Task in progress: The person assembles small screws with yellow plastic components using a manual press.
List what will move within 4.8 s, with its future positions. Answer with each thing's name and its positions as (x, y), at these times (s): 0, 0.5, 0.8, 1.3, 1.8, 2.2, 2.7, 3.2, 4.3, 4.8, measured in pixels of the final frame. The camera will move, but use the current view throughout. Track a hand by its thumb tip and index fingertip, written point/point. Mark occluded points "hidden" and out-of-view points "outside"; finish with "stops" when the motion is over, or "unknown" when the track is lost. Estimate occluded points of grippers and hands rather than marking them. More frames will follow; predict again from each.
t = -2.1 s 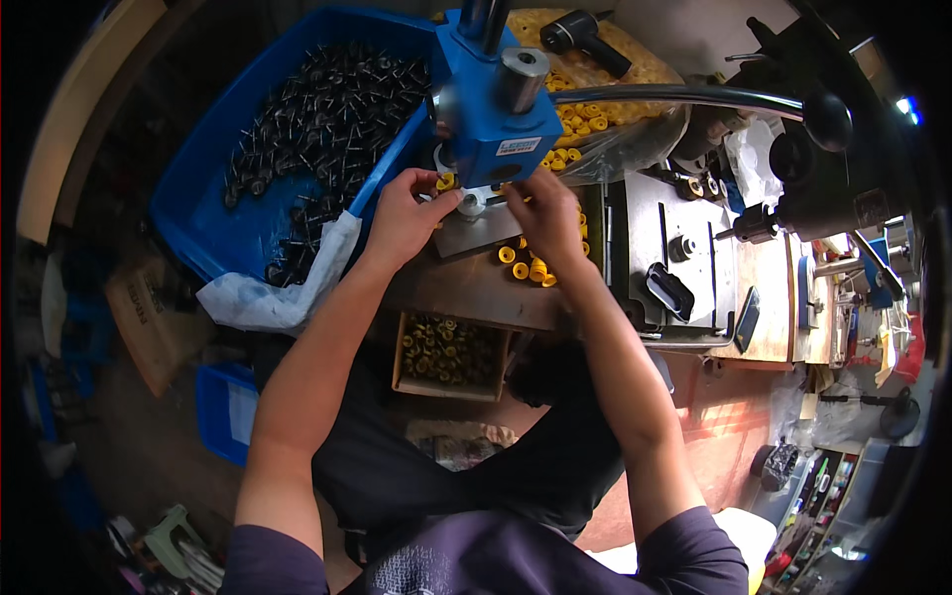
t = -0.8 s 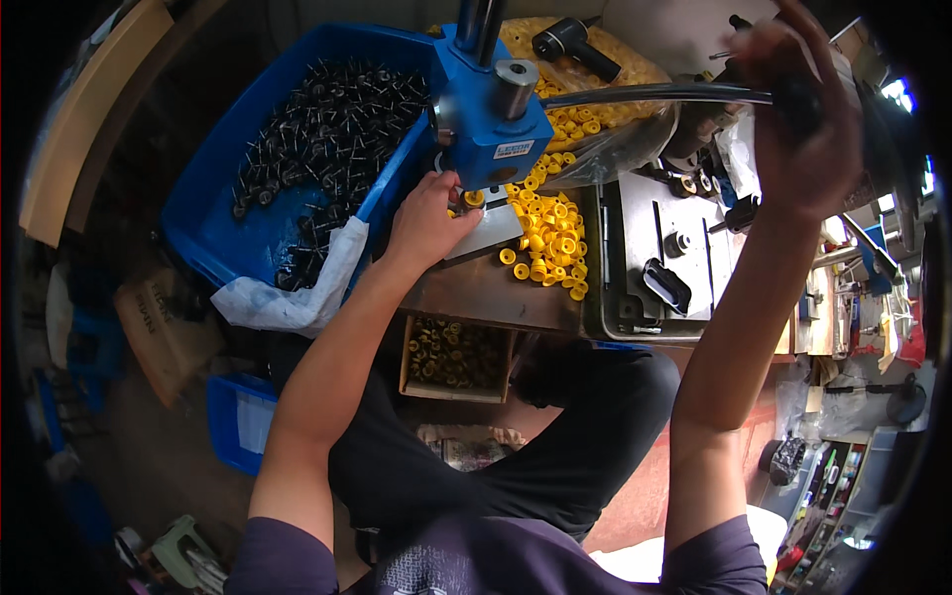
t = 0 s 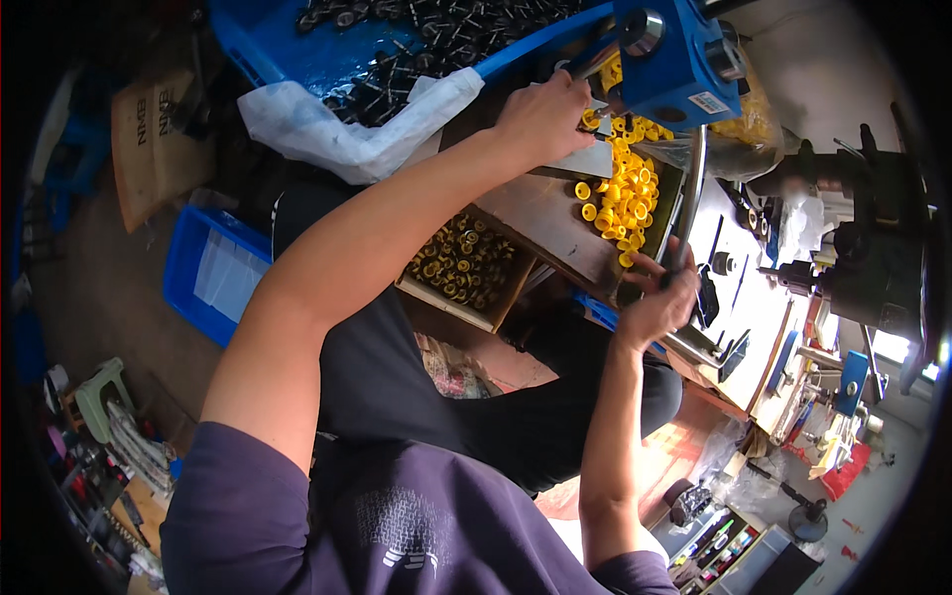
chrome press lever with black knob: (693, 201) (850, 163) (850, 163) (850, 163) (850, 163) (850, 163) (850, 163) (850, 163) (717, 218) (707, 208)
black screw with metal shaft: hidden hidden hidden hidden hidden hidden (495, 37) (565, 92) (587, 119) (581, 117)
yellow plastic cap: hidden hidden hidden hidden hidden (632, 158) (610, 130) (582, 123) hidden hidden
left hand: (593, 140)/(583, 101) (597, 117)/(583, 93) (500, 304)/(501, 291) (513, 263)/(513, 256) (510, 313)/(498, 306) (377, 43)/(378, 35) (483, 39)/(479, 29) (574, 99)/(567, 91) (583, 136)/(573, 103) (583, 133)/(577, 99)
right hand: (705, 281)/(697, 253) (857, 214)/(847, 178) (702, 172)/(691, 161) (624, 172)/(624, 157) (625, 171)/(627, 164) (634, 158)/(637, 154) (616, 138)/(617, 125) (613, 142)/(611, 125) (758, 309)/(764, 276) (757, 304)/(749, 271)

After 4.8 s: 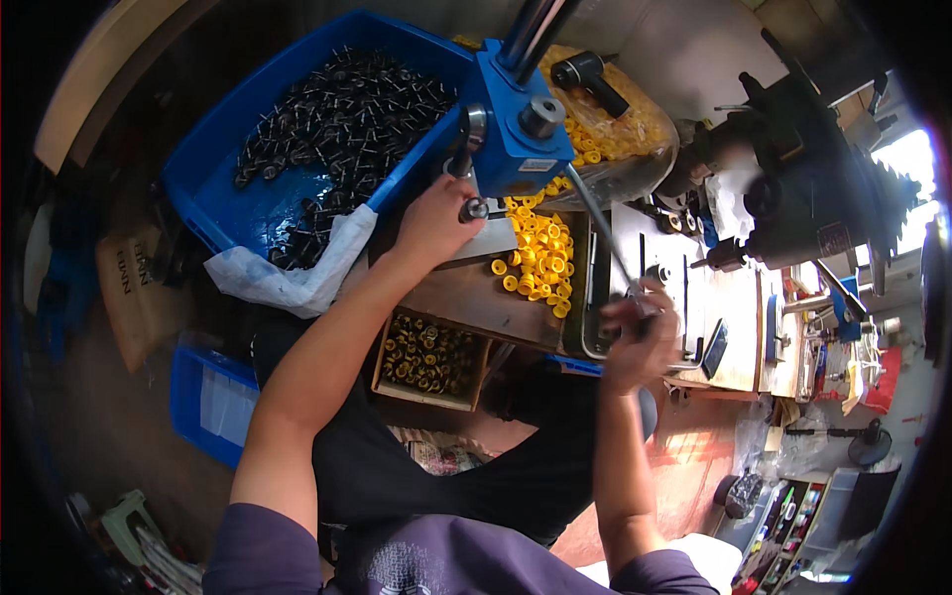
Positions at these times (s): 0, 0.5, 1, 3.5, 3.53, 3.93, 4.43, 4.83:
chrome press lever with black knob: (607, 241) (693, 139) (693, 139) (672, 129) (684, 137) stops
black screw with metal shaft: (474, 210) (457, 185) (449, 197) (465, 190) (470, 190) (383, 220) hidden hidden
black screw with metal shaft: hidden hidden hidden hidden hidden (244, 177) (252, 172) (284, 164)
yellow plastic cap: hidden (464, 184) (454, 195) (467, 187) (471, 187) (383, 219) hidden hidden
left hand: (481, 223)/(467, 195) (472, 200)/(456, 181) (465, 206)/(446, 193) (480, 201)/(469, 183) (477, 200)/(466, 182) (407, 187)/(412, 197) (238, 179)/(246, 179) (280, 170)/(278, 161)
right hand: (671, 305)/(656, 279) (537, 240)/(543, 226) (524, 209)/(521, 204) (791, 170)/(752, 118) (771, 163)/(729, 119) (547, 217)/(544, 210) (544, 221)/(542, 216) (545, 220)/(541, 217)

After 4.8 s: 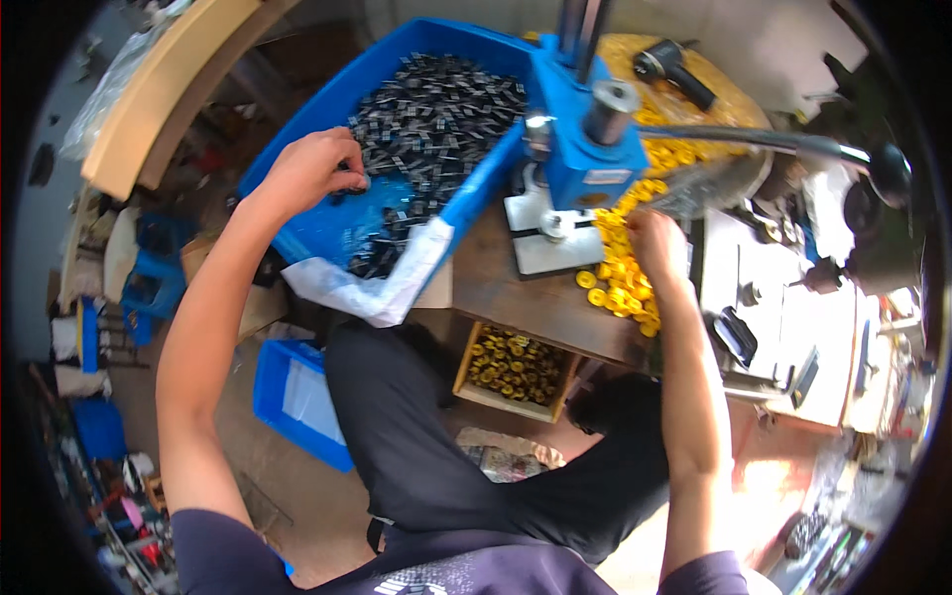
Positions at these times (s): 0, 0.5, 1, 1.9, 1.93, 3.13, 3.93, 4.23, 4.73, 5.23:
chrome press lever with black knob: (773, 140) (773, 140) (773, 140) (777, 161) (758, 187) (785, 141) (785, 141) (785, 141) (785, 141) (760, 210)
black screw with metal shaft: (354, 181) (517, 212) (536, 202) (562, 220) (546, 223) (541, 205) (535, 202) (537, 195) (563, 222) (548, 223)
yellow plastic cap: hidden (637, 209) (556, 226) hidden hidden (546, 204) (538, 198) (538, 192) (565, 218) (558, 217)
left hand: (356, 184)/(353, 175) (535, 207)/(522, 205) (549, 203)/(540, 198) (562, 234)/(552, 210) (564, 234)/(553, 212) (559, 210)/(540, 192) (546, 212)/(534, 203) (544, 206)/(536, 196) (564, 234)/(558, 202) (569, 229)/(542, 199)
right hand: (637, 229)/(633, 226) (639, 212)/(637, 208) (579, 215)/(583, 211) (898, 189)/(869, 126) (885, 218)/(866, 161) (644, 250)/(638, 236) (581, 230)/(577, 217) (576, 237)/(566, 222) (614, 233)/(611, 222) (879, 248)/(867, 204)

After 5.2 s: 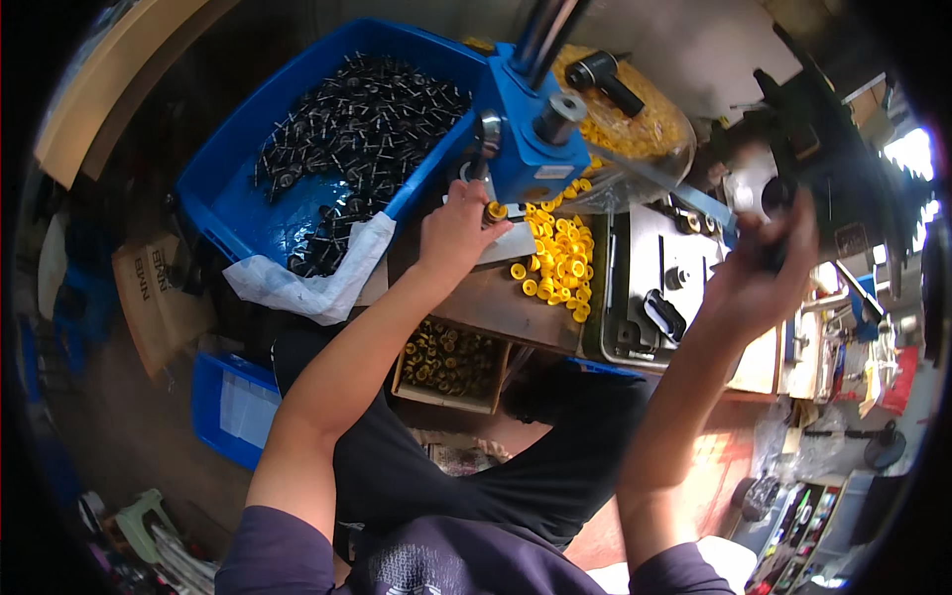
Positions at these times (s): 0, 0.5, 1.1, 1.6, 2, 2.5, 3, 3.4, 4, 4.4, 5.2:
chrome press lever with black knob: (692, 201) (596, 252) (709, 146) (709, 146) (709, 146) (709, 146) (709, 146) (709, 146) (601, 249) (611, 252) (711, 143)
black screw with metal shaft: (494, 214) (498, 216) (469, 202) hidden hidden hidden hidden hidden hidden hidden hidden
black screw with metal shaft: hidden hidden hidden hidden (334, 205) (482, 212) (478, 207) (496, 214) (502, 213) (489, 216) (476, 198)
yellow plastic cap: hidden hidden hidden hidden hidden (506, 212) (497, 216) hidden hidden hidden (483, 198)
left hand: (506, 222)/(480, 194) (510, 228)/(482, 198) (491, 205)/(478, 214) (387, 188)/(395, 183) (326, 214)/(331, 205) (482, 210)/(472, 201) (491, 210)/(484, 201) (505, 226)/(490, 200) (505, 228)/(486, 203) (499, 231)/(478, 207) (494, 210)/(478, 189)
right hand: (803, 228)/(792, 195) (626, 310)/(612, 290) (582, 215)/(581, 208) (559, 227)/(558, 225) (567, 230)/(564, 226) (515, 220)/(515, 209) (530, 225)/(523, 212) (820, 188)/(797, 136) (622, 300)/(607, 282) (652, 305)/(638, 289) (551, 220)/(550, 215)

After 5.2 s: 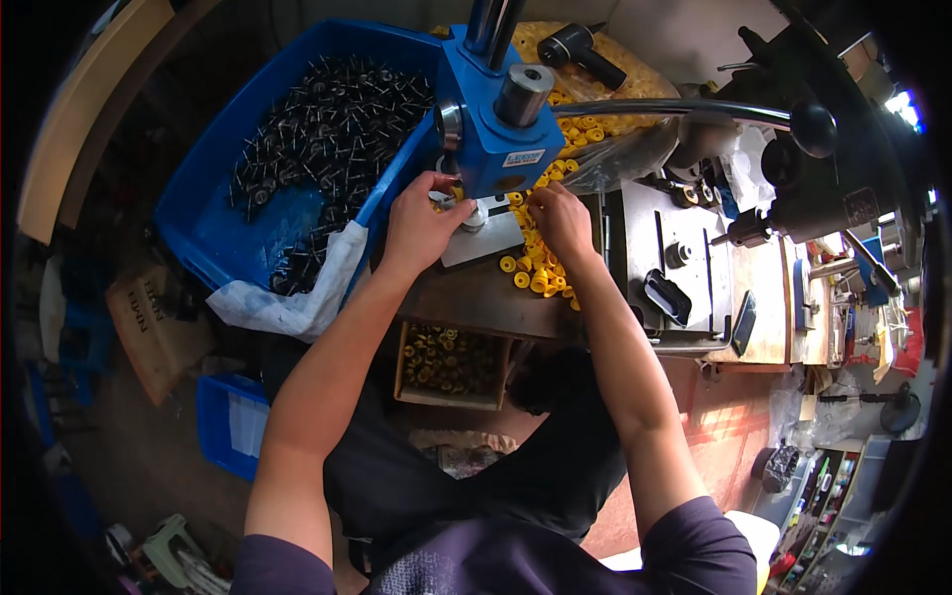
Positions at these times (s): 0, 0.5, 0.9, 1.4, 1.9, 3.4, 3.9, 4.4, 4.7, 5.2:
chrome press lever with black knob: (692, 107) (692, 107) (692, 107) (692, 107) (645, 229) (688, 108) stops
black screw with metal shaft: (449, 193) (447, 192) (449, 195) (470, 210) (485, 206) hidden hidden hidden hidden hidden
black screw with metal shaft: hidden hidden hidden hidden hidden hidden hidden hidden (284, 242) (451, 220)
yellow plastic cap: (457, 192) (451, 189) (454, 190) (473, 205) (486, 202) hidden hidden hidden hidden hidden
yellow plastic cap: hidden (498, 201) (472, 212) hidden hidden hidden hidden hidden hidden hidden
left hand: (469, 204)/(451, 183) (463, 204)/(447, 197) (465, 201)/(454, 192) (475, 223)/(454, 194) (491, 221)/(467, 196) (465, 333)/(460, 314) (458, 382)/(452, 367) (287, 239)/(287, 231) (280, 251)/(280, 244) (448, 217)/(435, 213)
right hand: (534, 206)/(533, 200) (505, 206)/(500, 195) (519, 209)/(511, 195) (587, 168)/(582, 160) (725, 299)/(706, 261) (534, 213)/(526, 209) (545, 211)/(542, 208) (555, 212)/(551, 202) (556, 205)/(553, 196) (494, 211)/(496, 202)

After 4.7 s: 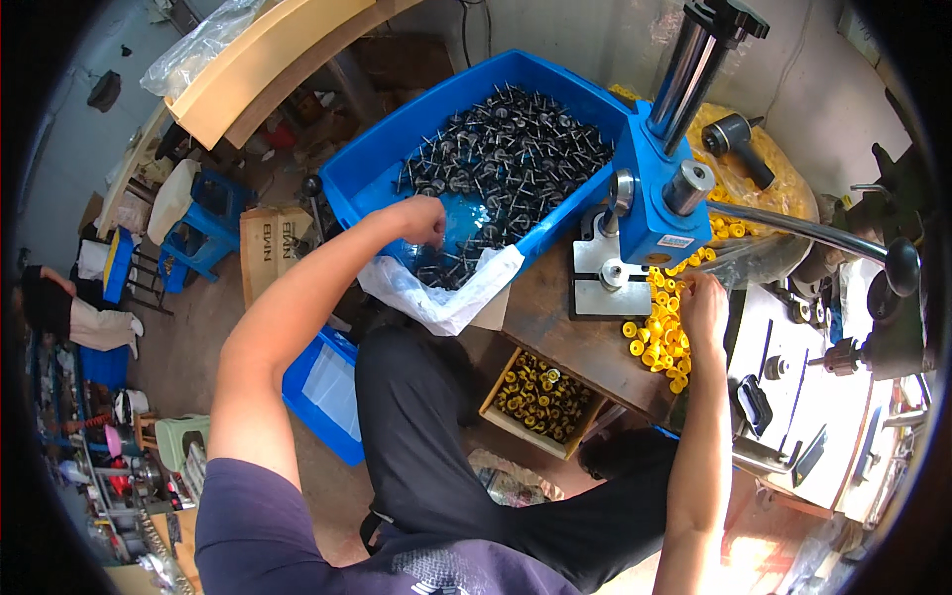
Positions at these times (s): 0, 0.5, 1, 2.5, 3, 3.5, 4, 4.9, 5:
chrome press lever with black knob: (811, 229) (811, 229) (811, 229) (726, 329) (793, 294) (824, 232) stops
black screw with metal shaft: (439, 238) (600, 274) (608, 251) (622, 269) (623, 266) (601, 249) (603, 249) (620, 270) (624, 271)
yellow plastic cap: hidden (629, 271) (617, 274) hidden hidden (606, 248) (606, 247) (623, 267) (627, 267)
left hand: (432, 244)/(434, 239) (598, 270)/(588, 263) (611, 255)/(608, 245) (624, 284)/(612, 254) (627, 282)/(616, 253) (616, 265)/(608, 237) (613, 264)/(605, 249) (626, 285)/(620, 249) (626, 284)/(620, 247)
right hand: (689, 290)/(689, 280) (636, 278)/(640, 271) (645, 285)/(640, 273) (747, 408)/(737, 383) (870, 385)/(856, 343) (683, 304)/(682, 286) (637, 277)/(636, 266) (787, 282)/(781, 258) (848, 295)/(835, 250)

